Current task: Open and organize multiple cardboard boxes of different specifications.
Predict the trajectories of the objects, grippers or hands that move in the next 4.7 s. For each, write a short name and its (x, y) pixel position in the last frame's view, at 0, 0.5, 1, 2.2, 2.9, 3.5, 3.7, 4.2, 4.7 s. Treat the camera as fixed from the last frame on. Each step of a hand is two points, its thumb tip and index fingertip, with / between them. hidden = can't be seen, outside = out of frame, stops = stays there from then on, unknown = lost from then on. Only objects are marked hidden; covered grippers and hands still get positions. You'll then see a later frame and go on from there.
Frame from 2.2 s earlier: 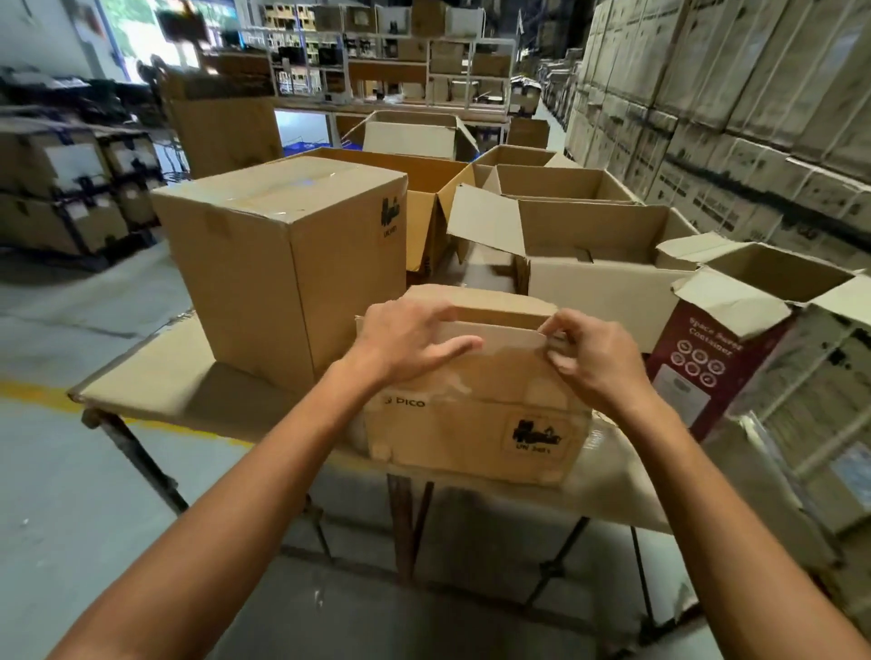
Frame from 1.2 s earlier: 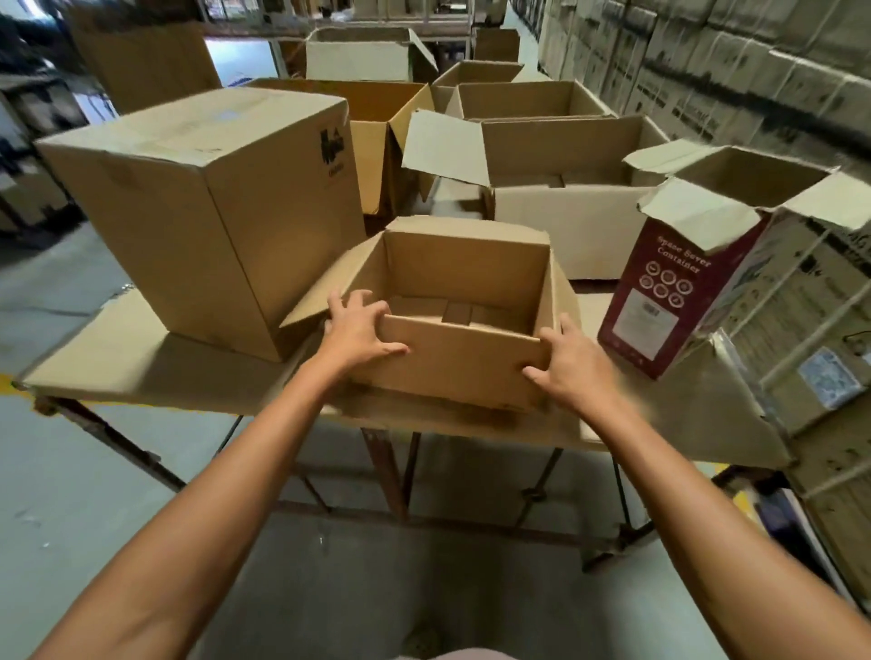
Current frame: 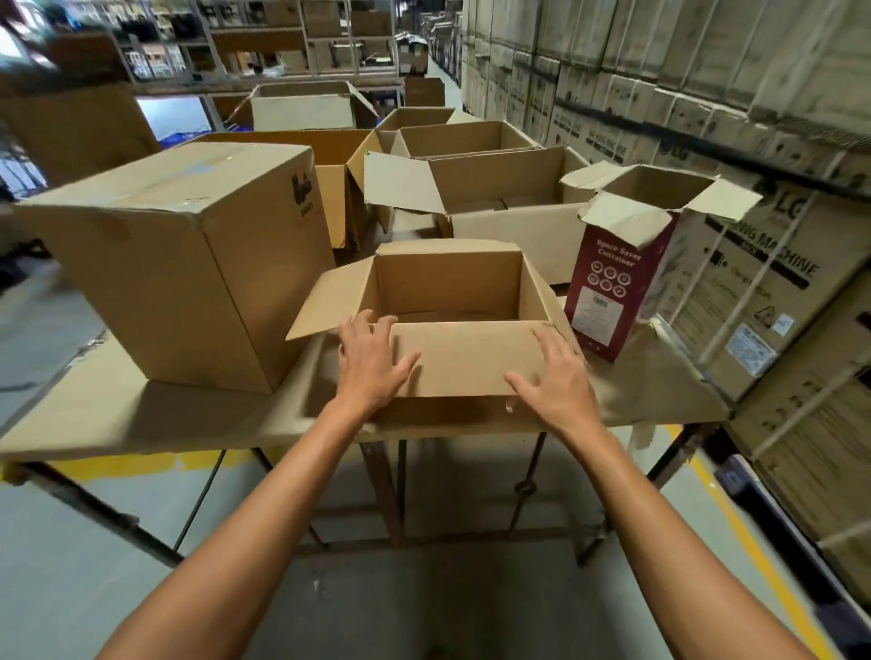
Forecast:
tall brown box with white shipping label: (191, 265) (191, 265) (191, 265) (191, 265) (193, 254) (35, 261) (71, 308) (14, 308) (123, 293)
left hand: (420, 351)/(395, 322) (346, 614)/(317, 563) outside (98, 138)/(77, 108) (121, 160)/(123, 188) outside outside outside (56, 171)/(57, 187)
right hand: (504, 371)/(534, 327) (423, 632)/(454, 535) outside/(314, 623) (181, 155)/(216, 125) (177, 164)/(256, 155) (25, 274)/(111, 196) (71, 359)/(131, 287) (21, 223)/(130, 214) (68, 185)/(182, 170)

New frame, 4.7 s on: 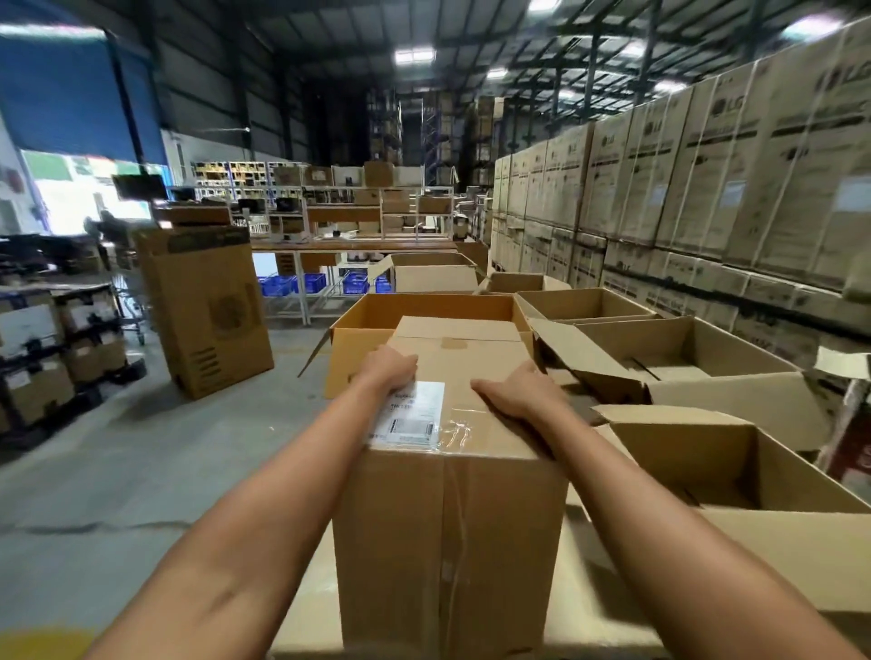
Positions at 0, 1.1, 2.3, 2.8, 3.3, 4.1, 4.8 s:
tall brown box with white shipping label: (452, 469) (459, 457) (447, 470) (443, 480) (441, 485) (441, 476) (436, 482)
left hand: (414, 355)/(396, 366) (362, 340)/(391, 374) (384, 368)/(360, 348) (298, 376)/(361, 374) (378, 441)/(358, 440) (412, 386)/(414, 374) (380, 403)/(366, 381)
right hand: (466, 375)/(528, 359) (524, 432)/(542, 415) (501, 381)/(544, 346) (518, 400)/(505, 394) (493, 430)/(488, 425) (450, 413)/(467, 393) (390, 440)/(371, 409)

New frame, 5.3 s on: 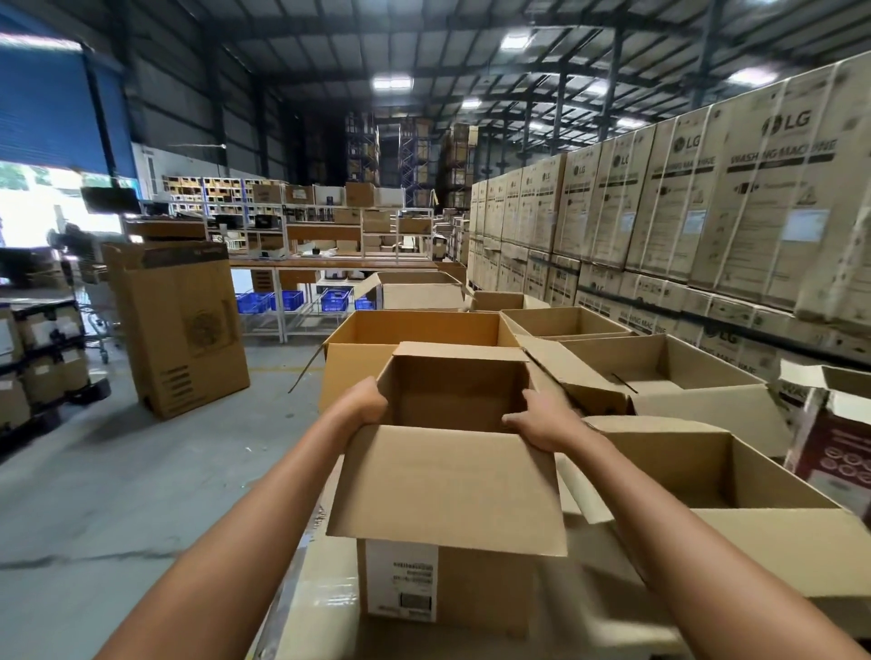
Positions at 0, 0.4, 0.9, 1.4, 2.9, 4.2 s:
tall brown box with white shipping label: (449, 483) (451, 463) (454, 426) (449, 449) (461, 479) (461, 479)
left hand: (377, 405)/(379, 394) (414, 384)/(413, 361) (438, 336)/(442, 323) (425, 355)/(429, 356) (406, 430)/(396, 377) outside
right hand: (503, 419)/(522, 405) (505, 397)/(507, 392) (488, 337)/(484, 310) (507, 356)/(503, 357) (470, 467)/(504, 407) outside

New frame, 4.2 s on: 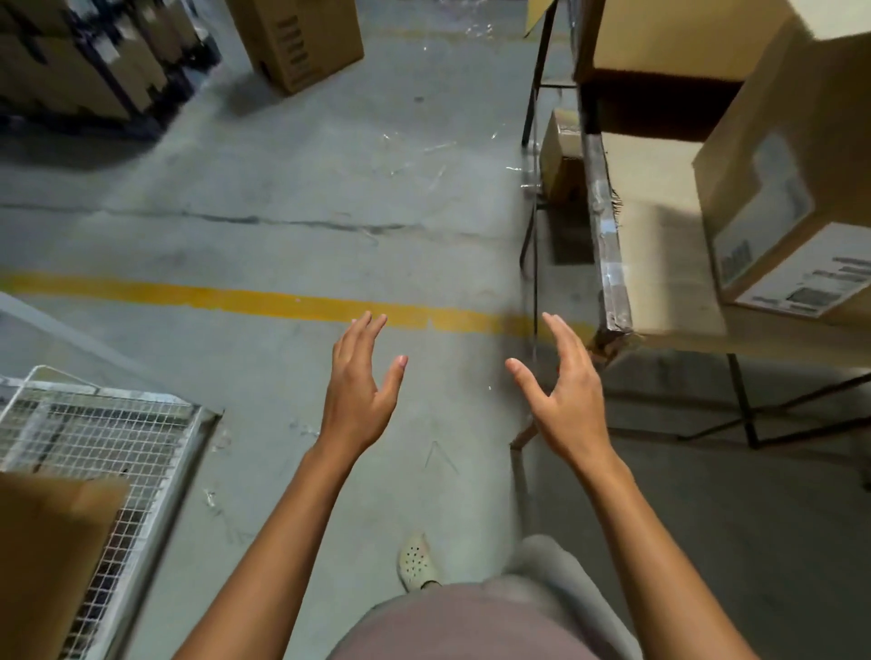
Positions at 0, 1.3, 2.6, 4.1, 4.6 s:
orange cardboard box: (680, 38) (680, 38) outside outside outside
left hand: (401, 356)/(384, 317) outside outside outside outside
right hand: (512, 358)/(543, 315) outside outside outside outside

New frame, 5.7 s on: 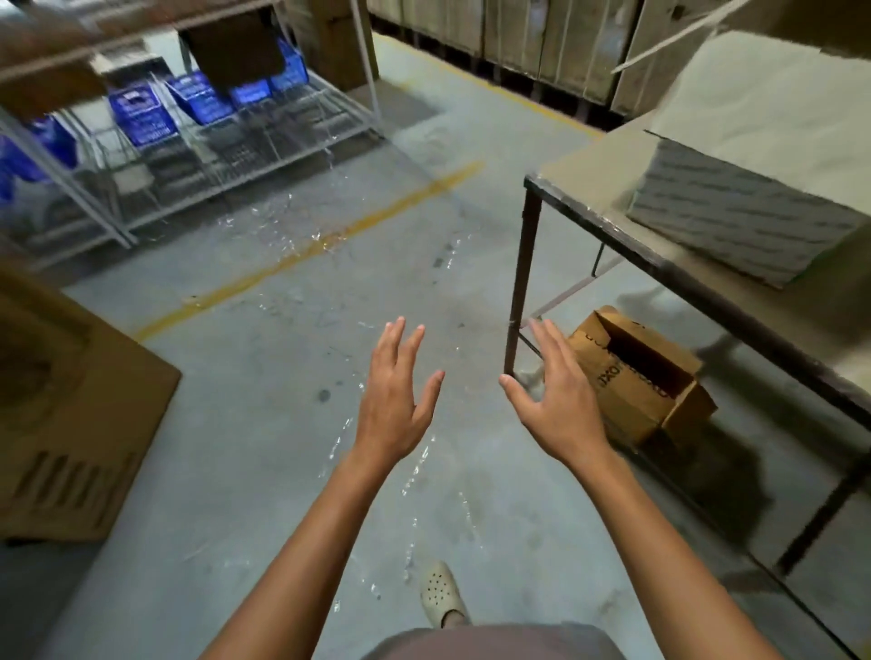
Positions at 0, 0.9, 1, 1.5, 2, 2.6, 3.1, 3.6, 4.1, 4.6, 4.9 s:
left hand: (439, 366)/(419, 328) (426, 124)/(414, 109) (434, 113)/(423, 99) (470, 36)/(468, 28) outside outside outside outside outside outside outside
right hand: (501, 374)/(530, 317) (464, 126)/(481, 106) (470, 116)/(488, 98) (504, 58)/(525, 43) (599, 14)/(624, 1) outside outside outside outside outside outside

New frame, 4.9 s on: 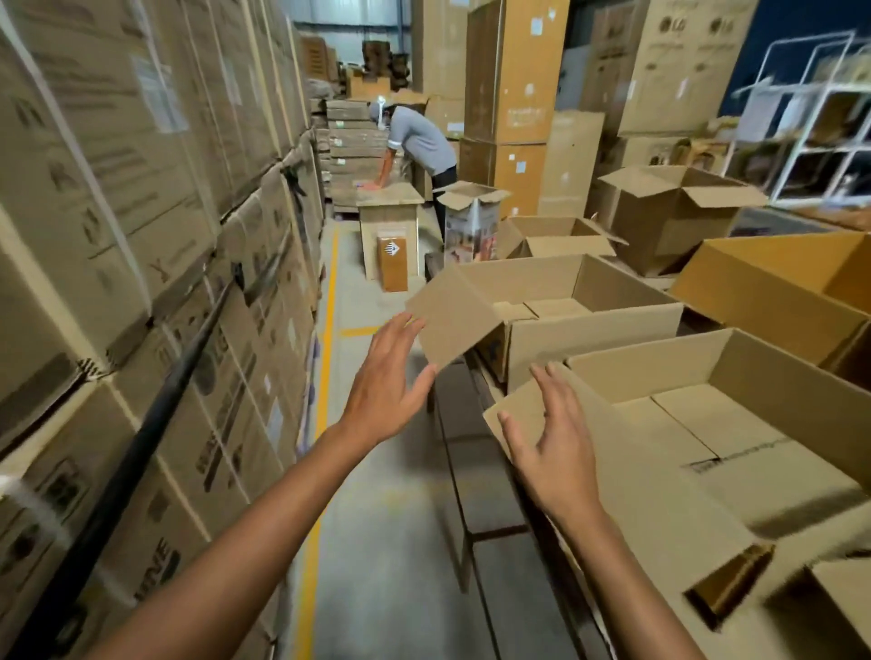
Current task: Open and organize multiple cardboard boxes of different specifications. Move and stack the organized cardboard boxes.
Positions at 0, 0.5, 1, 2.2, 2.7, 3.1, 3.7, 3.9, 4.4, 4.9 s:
wide shallow brown cardboard box: (558, 310) (558, 310) (558, 310) (512, 310) (511, 286) (534, 243) (662, 255) (757, 304) hidden hidden
left hand: (433, 365)/(422, 322) (446, 272)/(440, 250) (465, 261)/(464, 253) (466, 269)/(473, 262) (461, 246)/(470, 241) (473, 203)/(482, 197) (565, 168)/(582, 163) (616, 167)/(640, 161) outside unknown
right hand: (504, 410)/(531, 367) (502, 303)/(516, 289) (519, 305)/(548, 299) (517, 327)/(520, 350) (519, 289)/(521, 295) (531, 236)/(553, 238) (580, 234)/(620, 223) (614, 281)/(675, 281) unknown

